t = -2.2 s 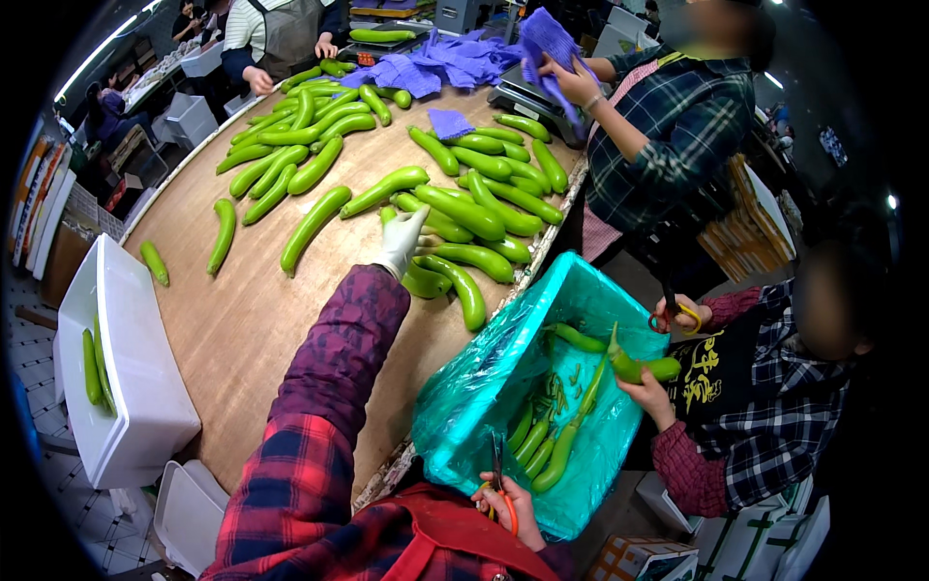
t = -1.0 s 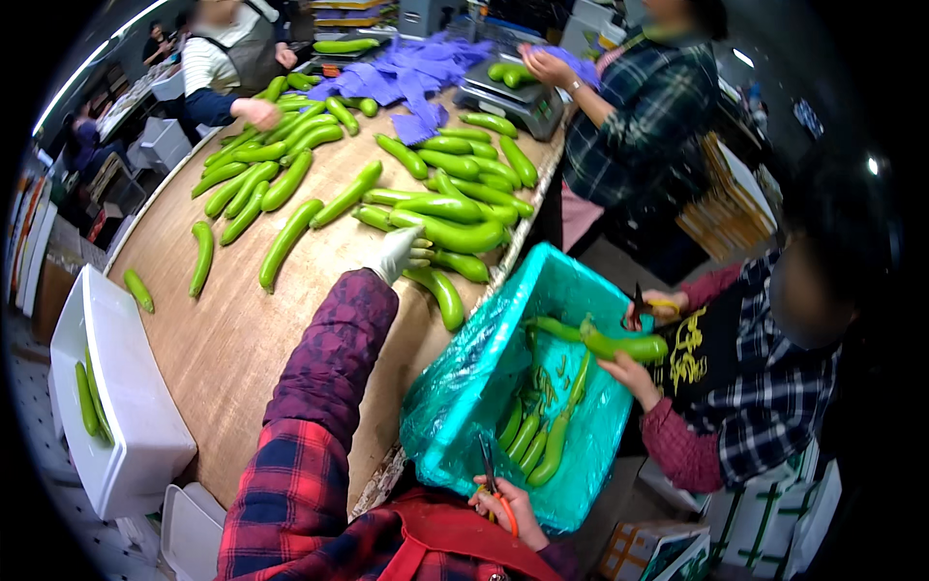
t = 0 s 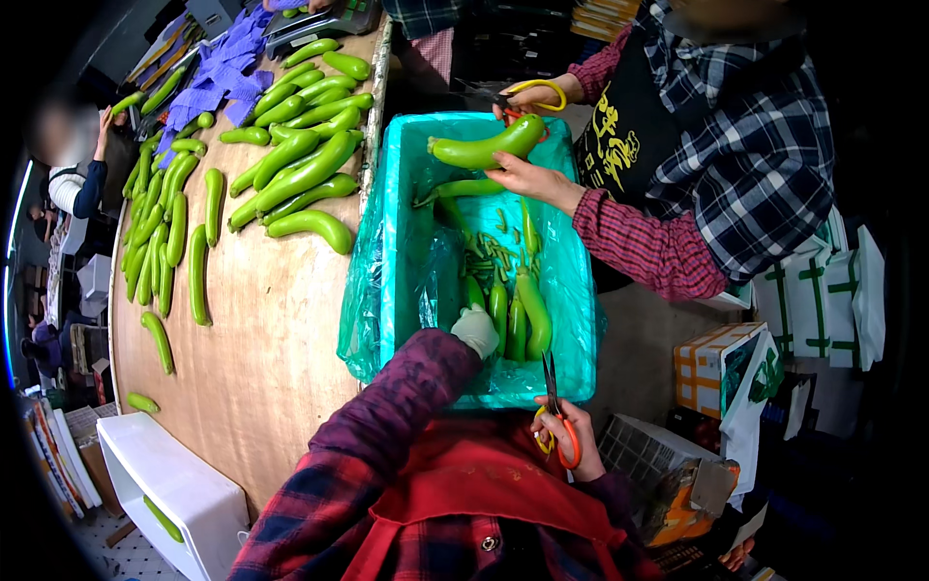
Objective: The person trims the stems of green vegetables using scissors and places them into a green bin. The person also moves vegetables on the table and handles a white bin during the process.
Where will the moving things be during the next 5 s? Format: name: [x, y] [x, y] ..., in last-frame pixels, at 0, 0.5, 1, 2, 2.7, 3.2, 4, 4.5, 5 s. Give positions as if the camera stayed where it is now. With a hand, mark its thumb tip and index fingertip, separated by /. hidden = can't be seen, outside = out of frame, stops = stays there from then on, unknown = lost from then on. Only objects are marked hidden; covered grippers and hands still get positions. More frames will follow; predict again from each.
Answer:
orange and yellow handled scissors: [555, 411] [560, 418] [536, 412] [511, 387] [514, 393] [509, 392] [507, 387] [511, 385] [485, 374]
curved green eggplant: [473, 298] [460, 309] [442, 325] [342, 352] [346, 352] [346, 349] [345, 348] [342, 355] [347, 373]
left hand: [486, 328]/[472, 310] [495, 306]/[478, 289] [440, 287]/[455, 289] [324, 348]/[354, 334] [330, 351]/[355, 335] [325, 344]/[358, 335] [329, 347]/[356, 336] [327, 353]/[350, 336] [320, 381]/[364, 366]
right hand: [544, 415]/[537, 403] [550, 423]/[543, 410] [527, 425]/[520, 410] [512, 395]/[509, 398] [507, 401]/[507, 403] [509, 403]/[504, 402] [510, 400]/[504, 397] [508, 397]/[501, 394] [465, 388]/[465, 363]

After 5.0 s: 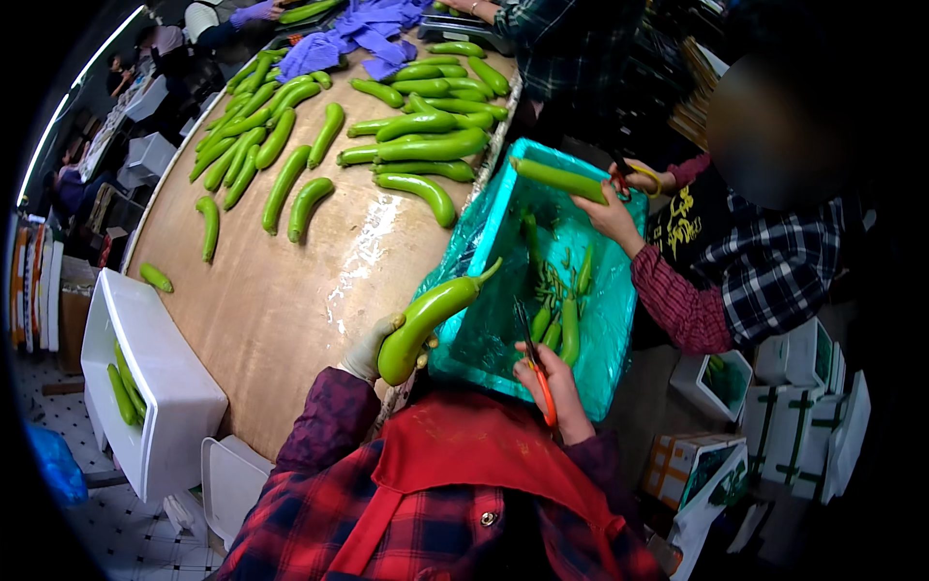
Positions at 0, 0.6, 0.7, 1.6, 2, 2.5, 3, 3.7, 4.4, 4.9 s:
orange and yellow handled scissors: [534, 363] [538, 368] [541, 363] [535, 364] [534, 374] [531, 364] [527, 362] [535, 333] [540, 376] [578, 403]
curved green eggplant: [425, 317] [452, 333] [457, 325] [465, 347] [467, 362] [460, 361] [461, 364] [441, 322] [351, 196] [383, 154]
left hand: [397, 314]/[435, 320] [429, 310]/[463, 324] [427, 311]/[458, 320] [427, 384]/[449, 356] [442, 353]/[445, 362] [424, 333]/[442, 363] [427, 347]/[443, 356] [412, 334]/[436, 320] [343, 206]/[334, 189] [405, 205]/[408, 203]
right hand: [515, 369]/[519, 350] [522, 355]/[519, 357] [526, 352]/[521, 361] [542, 348]/[518, 345] [515, 370]/[518, 356] [520, 356]/[515, 348] [516, 354]/[510, 344] [535, 326]/[526, 318] [539, 370]/[528, 368] [572, 392]/[564, 390]

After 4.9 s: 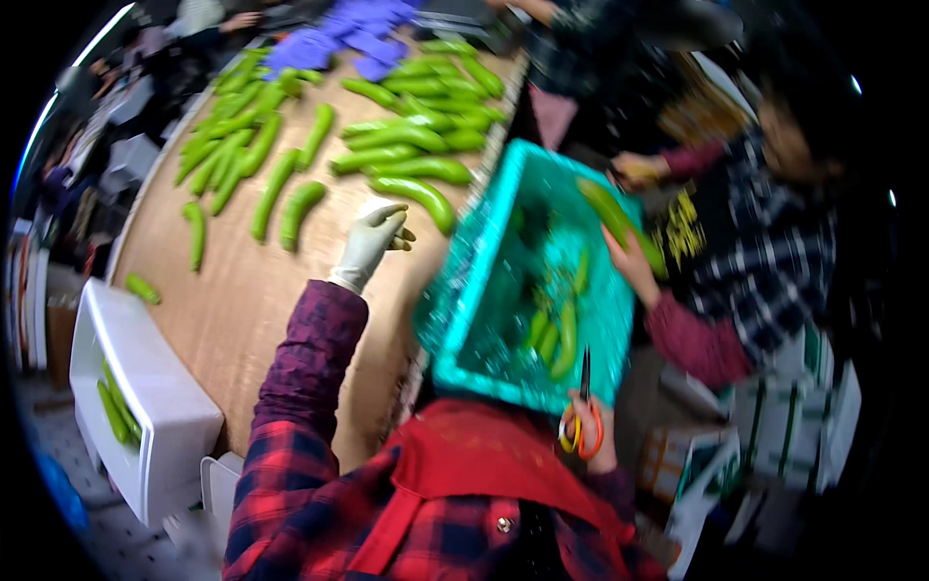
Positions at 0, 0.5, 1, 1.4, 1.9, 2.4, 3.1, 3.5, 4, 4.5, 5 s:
orange and yellow handled scissors: [584, 410] [594, 424] [591, 429] [590, 429] [591, 432] [572, 407] [557, 398] [542, 389] [542, 386] [539, 378] [529, 378]
long green eggplant with bulbous end: [565, 340] [565, 340] [570, 340] [570, 343] [566, 322] [499, 337] [474, 381] [451, 384] [452, 379] [448, 363] [450, 361]
left hand: [403, 213]/[406, 210] [545, 340]/[538, 335] [564, 371]/[556, 366] [577, 367]/[571, 368] [550, 307]/[556, 314] [442, 315]/[496, 352] [420, 361]/[475, 386] [437, 414]/[442, 388] [443, 407]/[439, 373] [436, 395]/[431, 359] [429, 388]/[429, 348]
right hand: [578, 399]/[569, 398] [588, 416]/[587, 409] [584, 422]/[583, 410] [582, 424]/[583, 412] [584, 423]/[584, 410] [562, 404]/[556, 390] [541, 389]/[532, 382] [524, 390]/[526, 385] [521, 393]/[537, 365] [517, 384]/[531, 361] [510, 383]/[523, 360]

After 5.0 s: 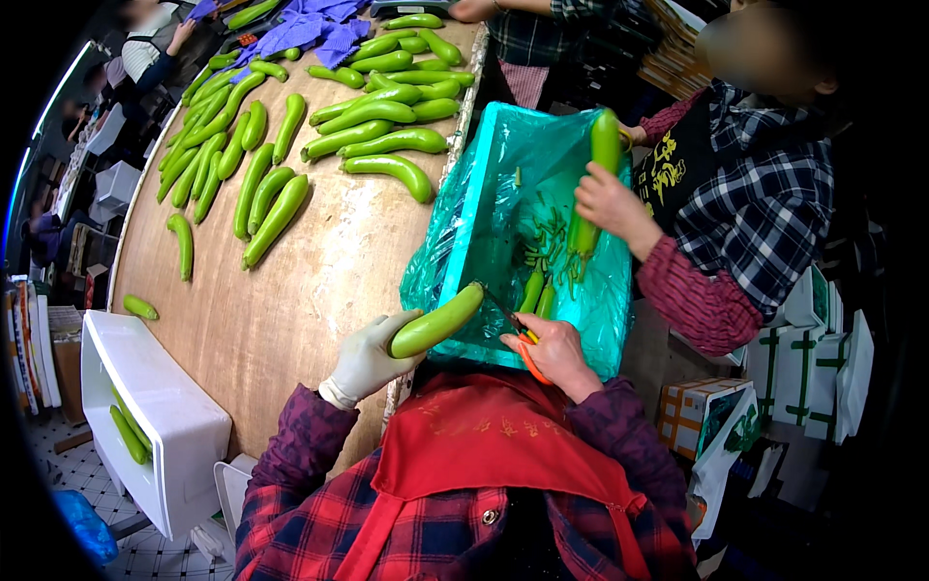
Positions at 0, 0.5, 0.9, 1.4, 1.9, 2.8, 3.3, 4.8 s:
orange and yellow handled scissors: [523, 334] [510, 322] [502, 318] [517, 325] [552, 368] [592, 382] [583, 381] [585, 378]
long green eggplant with bulbous end: [437, 322] [408, 324] [419, 327] [398, 307] [384, 218] [380, 81] stops
pair of green eggplants: [539, 295] [539, 295] [539, 295] [539, 295] [539, 295] [539, 295] [529, 293] [495, 263]
left hand: [421, 354]/[416, 313] [398, 324]/[426, 328] [405, 327]/[437, 333] [378, 304]/[428, 304] [370, 214]/[397, 212] [534, 237]/[536, 248] [532, 307]/[516, 295] [474, 231]/[494, 237]
right hand: [504, 340]/[515, 316] [492, 325]/[506, 298] [486, 323]/[500, 300] [496, 323]/[502, 315] [533, 365]/[533, 364] [578, 372]/[576, 372] [571, 373]/[570, 369] [575, 370]/[572, 365]

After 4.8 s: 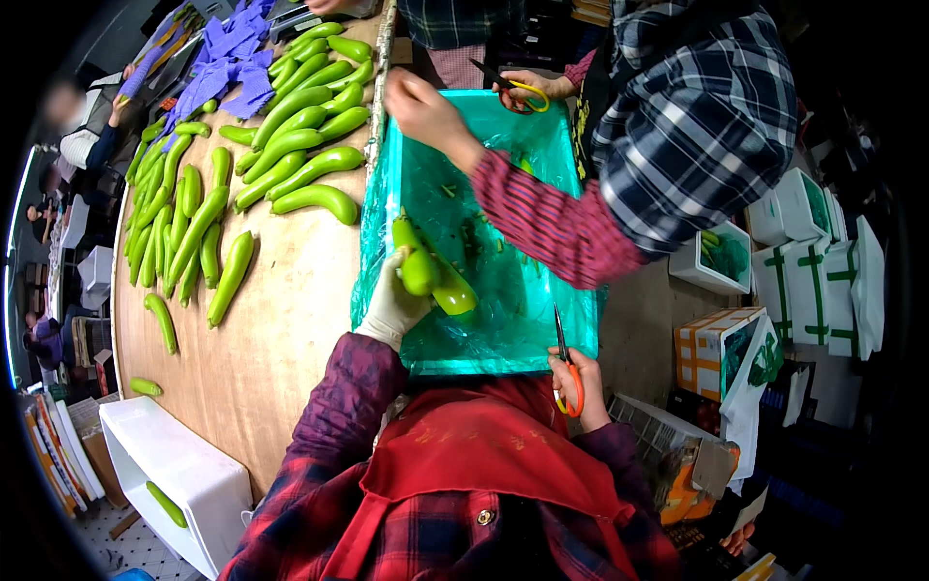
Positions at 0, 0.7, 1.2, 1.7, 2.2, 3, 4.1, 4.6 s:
orange and yellow handled scissors: [565, 366] [556, 368] [503, 375] [490, 369] [508, 348] [507, 340] [518, 335] [498, 324]
pair of green eggplants: [433, 273] [404, 317] [420, 341] [396, 351] [388, 360] [378, 350] [380, 353] [379, 334]
left hand: [401, 247]/[427, 245] [371, 314]/[425, 309] [398, 358]/[435, 347] [357, 336]/[412, 342] [343, 346]/[396, 360] [331, 336]/[379, 348] [340, 334]/[380, 346] [339, 322]/[367, 329]
right hand: [551, 360]/[549, 354] [535, 373]/[533, 349] [482, 369]/[483, 356] [477, 369]/[477, 347] [487, 353]/[491, 340] [486, 344]/[494, 329] [498, 342]/[511, 330] [474, 328]/[484, 318]

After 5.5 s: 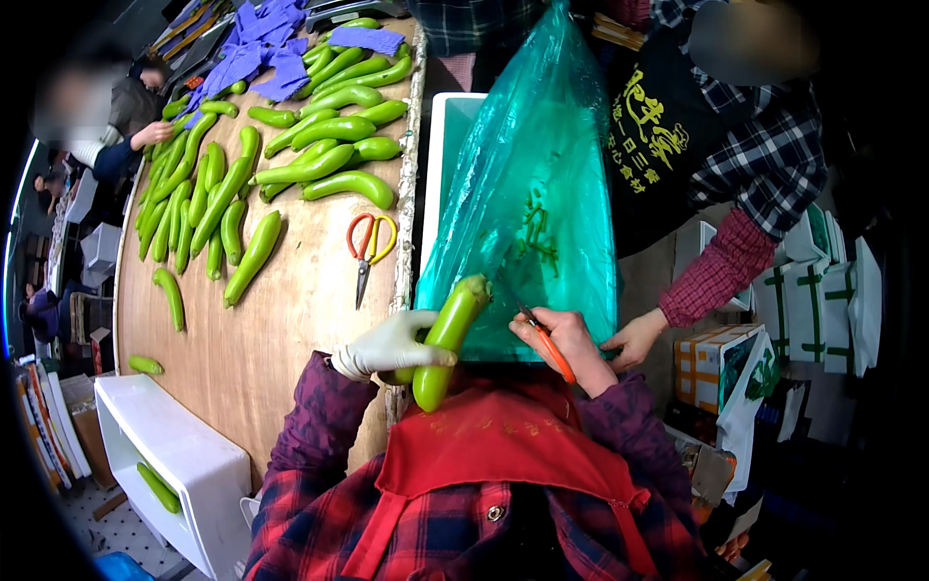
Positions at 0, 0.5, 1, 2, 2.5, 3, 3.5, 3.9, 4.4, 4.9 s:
orange and yellow handled scissors: [539, 331] [529, 352] [509, 361] [502, 361] [498, 370] [504, 361] [495, 357] stops
pair of green eggplants: [441, 343] [355, 263] [350, 260] [329, 270] [327, 240] [325, 133] [333, 115] stops
left hand: [445, 359]/[445, 339] [297, 260]/[356, 224] [298, 266]/[332, 242] [283, 283]/[322, 246] [296, 232]/[315, 220] [300, 101]/[311, 103] [306, 154]/[318, 162] [346, 271]/[356, 295] [358, 269]/[369, 291] [351, 266]/[363, 285]
right hand: [515, 327]/[520, 320] [515, 356]/[503, 353] [495, 365]/[489, 365] [486, 366]/[484, 368] [484, 381]/[481, 373] [491, 376]/[488, 369] [483, 370]/[482, 361] [481, 363]/[483, 360] stops

